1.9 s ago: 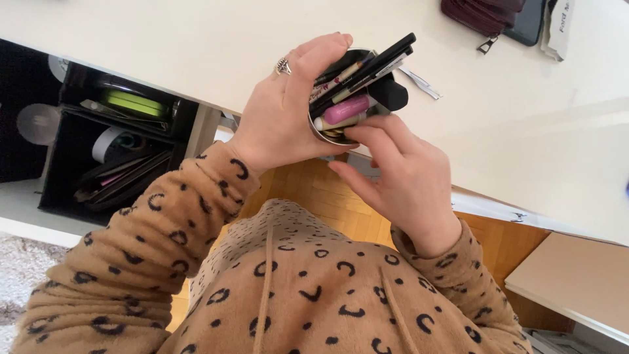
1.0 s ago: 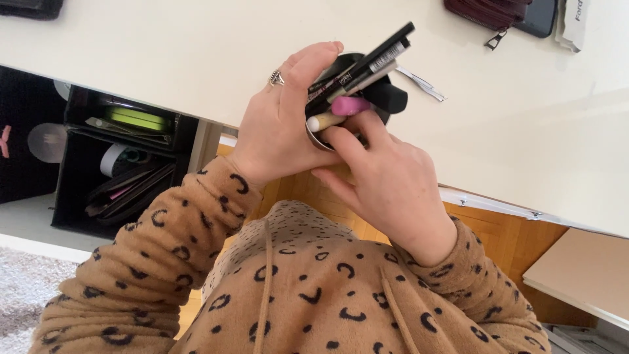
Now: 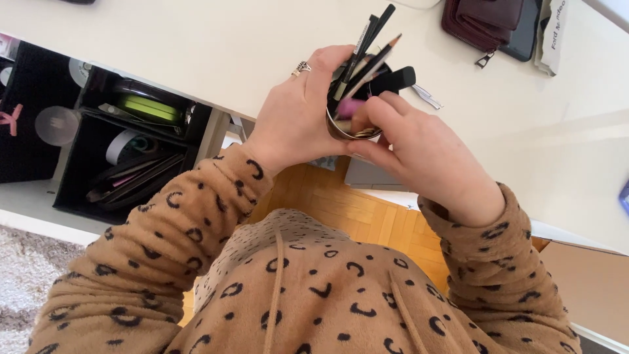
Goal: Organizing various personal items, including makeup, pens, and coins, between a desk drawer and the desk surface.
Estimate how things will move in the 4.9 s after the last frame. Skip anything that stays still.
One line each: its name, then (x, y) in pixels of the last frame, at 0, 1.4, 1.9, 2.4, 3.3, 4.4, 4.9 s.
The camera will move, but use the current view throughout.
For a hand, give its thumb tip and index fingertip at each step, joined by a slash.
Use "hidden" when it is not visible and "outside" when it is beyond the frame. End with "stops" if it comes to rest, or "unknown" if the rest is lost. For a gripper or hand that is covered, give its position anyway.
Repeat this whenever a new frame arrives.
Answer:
bunch of gold coins: (366, 132) (412, 84) (422, 169) (365, 203) (361, 197) hidden hidden
burgundy zip wallet: (481, 22) (481, 22) (481, 22) (481, 22) (481, 22) (481, 22) outside
red lipstick in black and silver tube: (394, 81) (385, 71) (374, 57) stops
left hand: (367, 136)/(350, 54) (365, 131)/(341, 38) (370, 152)/(396, 140) (353, 168)/(384, 175) (343, 179)/(374, 171) (334, 178)/(326, 196) (328, 171)/(308, 202)
right hand: (352, 145)/(362, 132) (420, 90)/(415, 75) (426, 170)/(435, 154) (376, 197)/(390, 185) (389, 195)/(404, 180) (519, 41)/(551, 17) outside

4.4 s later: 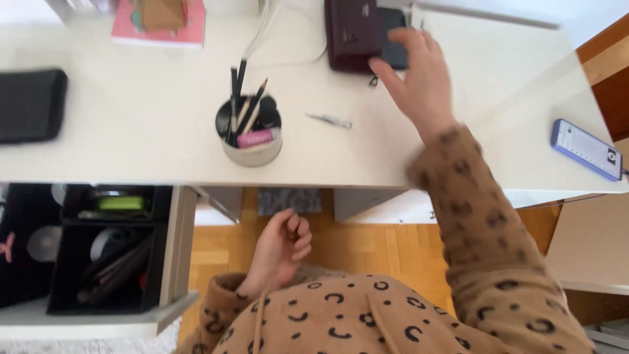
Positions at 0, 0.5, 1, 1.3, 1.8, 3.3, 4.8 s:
burgundy zip wallet: (352, 34) (350, 14) (401, 99) (383, 161) (402, 145) (433, 208) (401, 206)
left hand: (292, 212)/(289, 229) (281, 206)/(269, 238) (331, 136)/(348, 133) (350, 137)/(373, 139) (350, 131)/(385, 138) (397, 217)/(393, 197) (373, 214)/(365, 194)
right hand: (376, 62)/(390, 41) (338, 36)/(374, 1) (418, 132)/(402, 101) (437, 196)/(423, 159) (365, 219)/(371, 219) (428, 222)/(447, 181) (388, 259)/(391, 264)

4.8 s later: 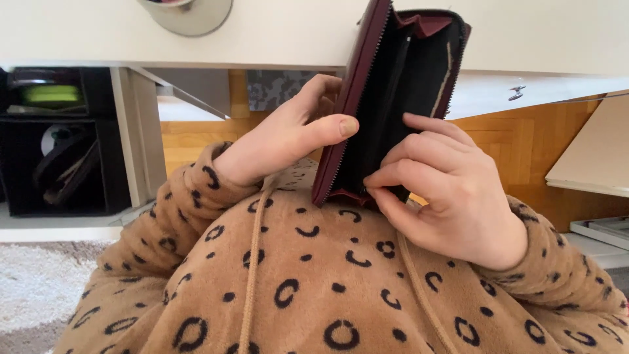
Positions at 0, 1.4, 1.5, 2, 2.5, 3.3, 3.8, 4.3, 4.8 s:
bunch of gold coins: hidden hidden hidden (275, 140) (221, 150) (218, 151) (218, 152) (219, 153) (191, 149)
burgundy zip wallet: (391, 106) (368, 108) (370, 110) (385, 99) (377, 91) (369, 82) (368, 80) (372, 81) (351, 73)
left hand: (354, 118)/(355, 87) (320, 113)/(352, 85) (320, 113)/(352, 84) (279, 81)/(324, 112) (177, 127)/(229, 106) (167, 136)/(224, 108) (186, 142)/(227, 111) (188, 143)/(228, 112) (200, 113)/(209, 135)
right hand: (371, 177)/(374, 184) (389, 217)/(372, 143) (381, 221)/(375, 143) (396, 125)/(374, 127) (436, 103)/(376, 103) (395, 96)/(370, 98) (393, 99)/(369, 97) (404, 94)/(372, 96) (375, 106)/(345, 118)

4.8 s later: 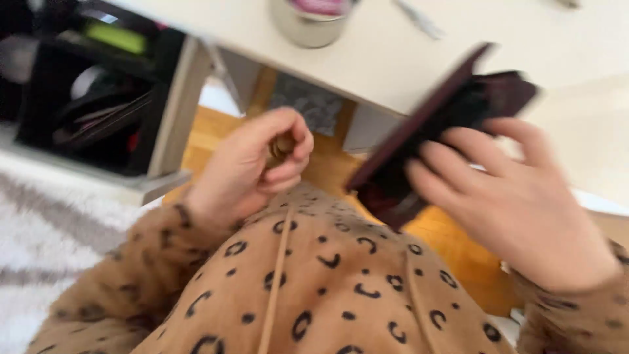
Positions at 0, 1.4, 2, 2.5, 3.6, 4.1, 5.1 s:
burgundy zip wallet: (439, 133) (414, 163) (387, 159) (397, 155) (410, 143) (386, 132) (445, 160)
left hand: (299, 119)/(302, 142) (299, 150)/(328, 68) (349, 181)/(339, 74) (337, 166)/(350, 82) (381, 166)/(371, 84) (366, 129)/(364, 102) (426, 125)/(427, 121)
right hand: (449, 167)/(421, 168) (408, 174)/(389, 175) (374, 180)/(366, 181) (410, 98)/(431, 99) (395, 159)/(473, 87) (444, 179)/(500, 100) outside/(576, 54)

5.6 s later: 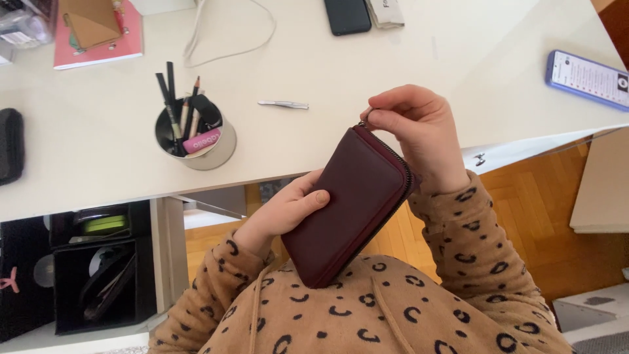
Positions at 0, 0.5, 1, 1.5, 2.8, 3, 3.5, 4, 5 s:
round metal tin of makeup: (195, 133) (195, 133) (195, 133) (195, 133) (195, 133) (195, 133) (236, 131) (275, 136) (274, 137)
burgundy zip wallet: (347, 205) (330, 198) (319, 114) (369, 60) (285, 12) stops
silver tweezers: (283, 104) (283, 104) (283, 104) (283, 104) (283, 104) (289, 94) (303, 70) (257, 77) (260, 95)
red lipstick in black and silver tube: (206, 111) (206, 111) (206, 111) (206, 111) (206, 111) (206, 111) (250, 119) (296, 130) (297, 128)
left hand: (331, 192)/(348, 171) (308, 185)/(316, 163) (294, 108)/(325, 104) (349, 118)/(348, 99) (259, 163)/(223, 144) (246, 152)/(127, 115) (269, 164)/(183, 96) (302, 171)/(223, 91) (299, 171)/(236, 97)
right hand: (367, 118)/(370, 101) (375, 190)/(377, 187) (341, 223)/(328, 216) (401, 103)/(445, 75) (276, 88)/(290, 74) (289, 101)/(292, 87) (305, 63)/(302, 61) (267, 67)/(269, 58) (268, 86)/(266, 88)

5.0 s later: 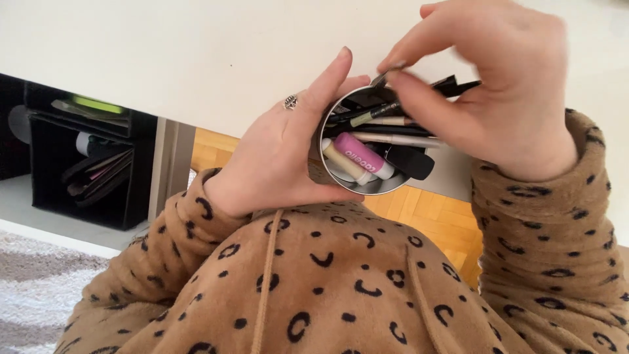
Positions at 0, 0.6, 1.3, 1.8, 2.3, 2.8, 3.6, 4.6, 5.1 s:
silver tweezers: (383, 78) (376, 98) (376, 88) (352, 92) (354, 82) stops
red lipstick in black and silver tube: (410, 162) (409, 162) (407, 163) (405, 160) (466, 174) (414, 262) (447, 197) (463, 192) (468, 194)
black lipstick cap: hidden hidden hidden hidden (507, 180) (402, 219) (199, 55) (394, 189) (397, 183)
left hand: (371, 198)/(343, 59) (369, 196)/(343, 62) (368, 196)/(337, 64) (366, 201)/(332, 60) (361, 216)/(320, 55) (393, 231)/(436, 152) (225, 83)/(214, 34) (477, 236)/(509, 215) (484, 226)/(497, 201)
right hand: (401, 59)/(398, 63) (384, 78)/(395, 81) (388, 87)/(399, 60) (396, 168)/(433, 145) (526, 171)/(551, 172) (444, 220)/(411, 174) (434, 199)/(433, 171) (472, 181)/(448, 149) (513, 154)/(428, 211)

